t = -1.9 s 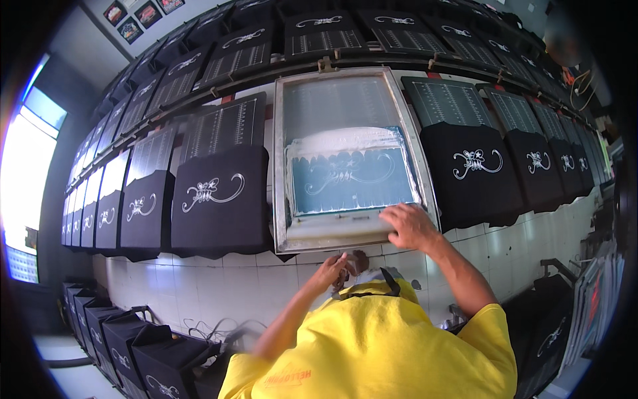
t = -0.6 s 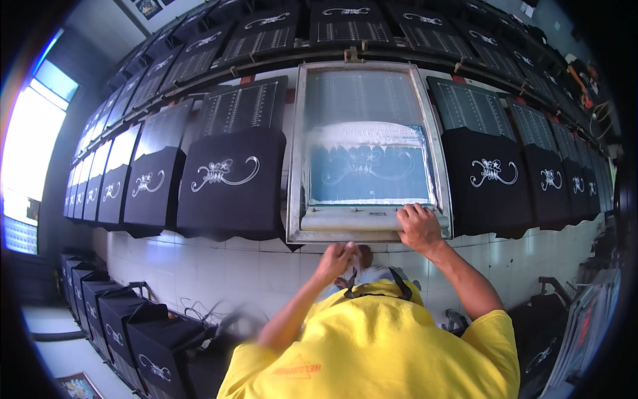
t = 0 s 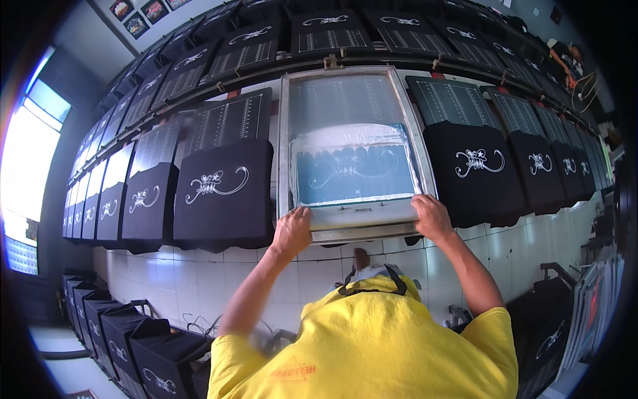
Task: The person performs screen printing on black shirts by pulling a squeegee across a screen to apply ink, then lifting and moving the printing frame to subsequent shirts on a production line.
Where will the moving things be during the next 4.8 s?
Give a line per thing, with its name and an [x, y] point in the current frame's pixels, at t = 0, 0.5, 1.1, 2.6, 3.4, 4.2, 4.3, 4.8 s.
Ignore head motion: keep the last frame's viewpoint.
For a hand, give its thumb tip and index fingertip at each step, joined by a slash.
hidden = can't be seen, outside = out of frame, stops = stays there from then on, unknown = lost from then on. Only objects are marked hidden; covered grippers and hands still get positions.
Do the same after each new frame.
metal screen printing frame with blue stencil: [352, 146] [352, 146] [352, 146] [352, 146] [350, 145] [309, 146] [292, 150] [234, 167]
wide squeegee with green blade: [359, 214] [360, 230] [351, 165] [360, 225] [199, 236] stops
left hand: [302, 227]/[307, 217] [301, 240]/[308, 226] [297, 171]/[303, 157] [309, 244]/[312, 220] [279, 211]/[278, 215] [237, 221]/[240, 222] [221, 223]/[224, 224] [180, 228]/[184, 230]
right hand: [419, 214]/[415, 206] [421, 226]/[417, 219] [408, 163]/[404, 157] [399, 240]/[410, 213] [436, 184]/[435, 194] [415, 195]/[414, 204] [395, 198]/[394, 206] [314, 201]/[317, 206]

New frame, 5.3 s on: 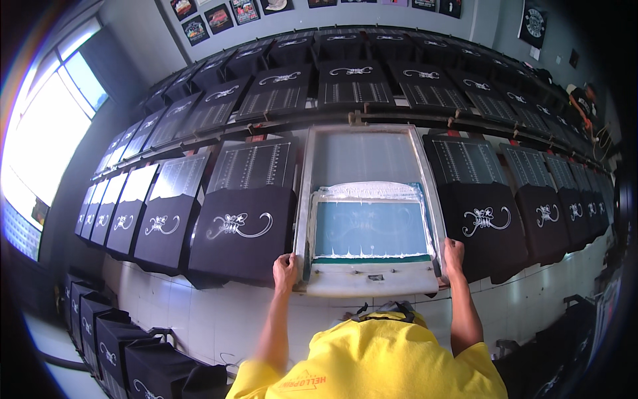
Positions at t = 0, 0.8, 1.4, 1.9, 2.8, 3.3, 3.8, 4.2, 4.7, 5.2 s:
wide squeegee with green blade: [372, 278] [372, 278] [372, 278] [372, 278] [369, 261] [367, 212] [367, 210] [365, 205] [366, 233] [368, 260]
left hand: [293, 254]/[292, 257] [295, 255]/[292, 259] [282, 261]/[280, 267] [288, 254]/[284, 261] [366, 291]/[378, 299] [367, 296]/[369, 305] [368, 296]/[369, 305] [367, 298]/[369, 307] [367, 297]/[367, 303] [367, 292]/[367, 301]
right hand: [447, 238]/[445, 247] [443, 241]/[441, 248] [433, 243]/[430, 245] [440, 242]/[442, 235] [394, 267]/[390, 256] [390, 220]/[387, 210] [392, 218]/[389, 209] [389, 214]/[387, 204] [393, 238]/[390, 228] [394, 263]/[394, 254]

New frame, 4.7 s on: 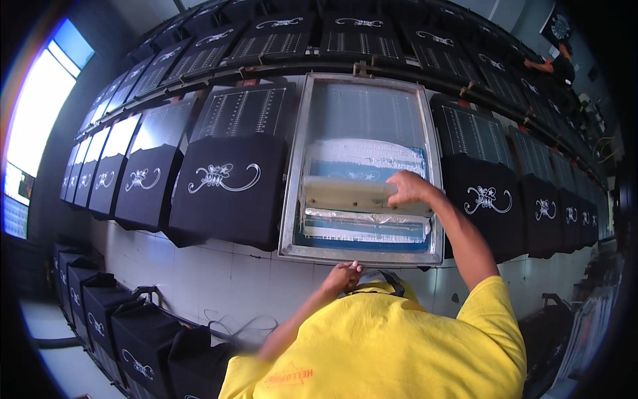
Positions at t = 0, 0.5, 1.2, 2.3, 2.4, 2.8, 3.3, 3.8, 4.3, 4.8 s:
wide squeegee with green blade: [365, 196] [366, 226] [363, 235] [368, 231] [368, 234] [370, 212] [372, 159] [376, 182] [365, 247] [364, 252]
left hand: [357, 264]/[357, 271] [359, 259]/[358, 269] [357, 260]/[357, 269] [309, 233]/[317, 218] [308, 237]/[316, 222] [310, 215]/[317, 202] [316, 161]/[319, 154] [314, 175]/[319, 170] [306, 251]/[314, 233] [294, 230]/[287, 213]
right hand: [393, 204]/[389, 192] [392, 232]/[393, 223] [389, 244]/[387, 235] [422, 241]/[421, 232] [422, 244]/[419, 235] [421, 222]/[419, 215] [422, 169]/[420, 167] [432, 192]/[431, 189] [408, 261]/[414, 249] [441, 233]/[449, 223]

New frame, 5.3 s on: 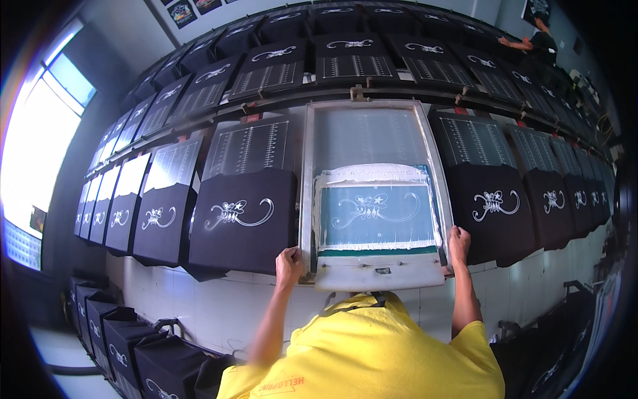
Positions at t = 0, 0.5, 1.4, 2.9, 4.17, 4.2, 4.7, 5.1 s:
metal screen printing frame with blue stencil: [373, 184] [374, 182] [262, 192] [255, 191] [249, 192] stops
wide squeegee with green blade: [379, 271] [379, 271] [379, 271] [379, 271] [379, 271] [379, 271] [252, 265] [248, 242]
left hand: [297, 251]/[298, 247] [296, 250]/[296, 249] [192, 253]/[194, 249] [191, 244]/[193, 241] [188, 245]/[187, 244] [188, 244]/[187, 244] [196, 275]/[202, 261] [193, 247]/[198, 242]
right hand: [455, 226]/[453, 232] [458, 226]/[455, 231] [340, 239]/[345, 243] [322, 231]/[325, 239] [305, 236]/[304, 229] [304, 236]/[302, 229] [283, 288]/[268, 263] [272, 253]/[272, 246]

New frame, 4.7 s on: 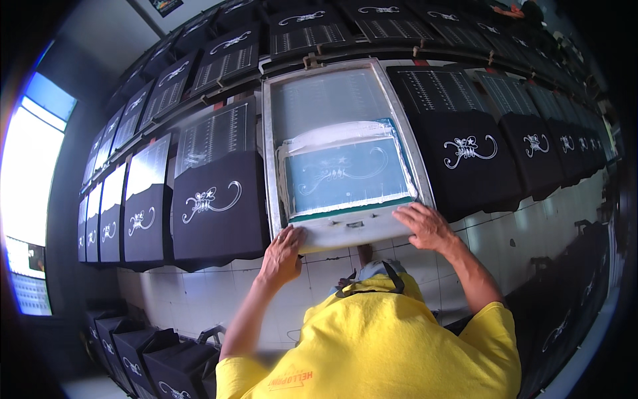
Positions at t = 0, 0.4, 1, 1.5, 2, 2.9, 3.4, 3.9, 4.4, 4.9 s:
metal screen printing frame with blue stencil: [341, 146] [341, 146] [341, 146] [341, 146] [341, 146] [341, 146] [337, 146] [337, 146] [288, 157] [214, 183]
wide squeegee with green blade: [353, 228] [345, 206] [349, 211] [336, 148] [338, 149] [355, 230] [188, 259] stops
left hand: [296, 256]/[306, 234] [288, 219]/[293, 211] [294, 237]/[299, 219] [286, 169]/[289, 162] [278, 167]/[283, 160] [305, 256]/[305, 229] [271, 221]/[272, 220] [268, 219]/[270, 220] [222, 235]/[226, 233] [173, 245]/[175, 245]
right hand: [411, 238]/[396, 213] [407, 199]/[407, 191] [412, 210]/[405, 203] [395, 148]/[391, 142] [403, 144]/[400, 140] [398, 235]/[406, 210] [429, 181]/[429, 181] [433, 177]/[433, 182] [402, 201]/[403, 199] [305, 214]/[309, 212]

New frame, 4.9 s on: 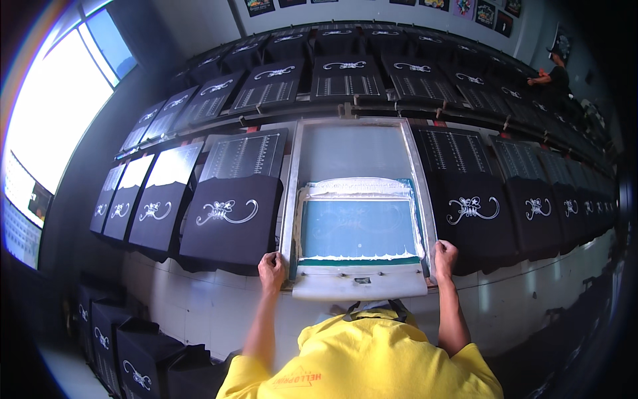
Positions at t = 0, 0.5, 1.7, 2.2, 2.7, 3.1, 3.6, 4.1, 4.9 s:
wide squeegee with green blade: [360, 281] [360, 281] [360, 281] [360, 281] [360, 281] [360, 281] [344, 267] [338, 249] [344, 200]
left hand: [278, 253]/[278, 253] [277, 241]/[276, 243] [276, 244]/[278, 246] [275, 245]/[272, 247] [273, 244]/[268, 248] [273, 244]/[275, 249] [337, 297]/[343, 297] [341, 283]/[353, 292] [342, 285]/[345, 296]
right hand: [438, 242]/[437, 241] [433, 234]/[432, 235] [428, 235]/[427, 237] [424, 235]/[422, 237] [419, 237]/[422, 230] [401, 242]/[408, 232] [365, 278]/[354, 253] [370, 257]/[364, 248] [369, 211]/[366, 202]

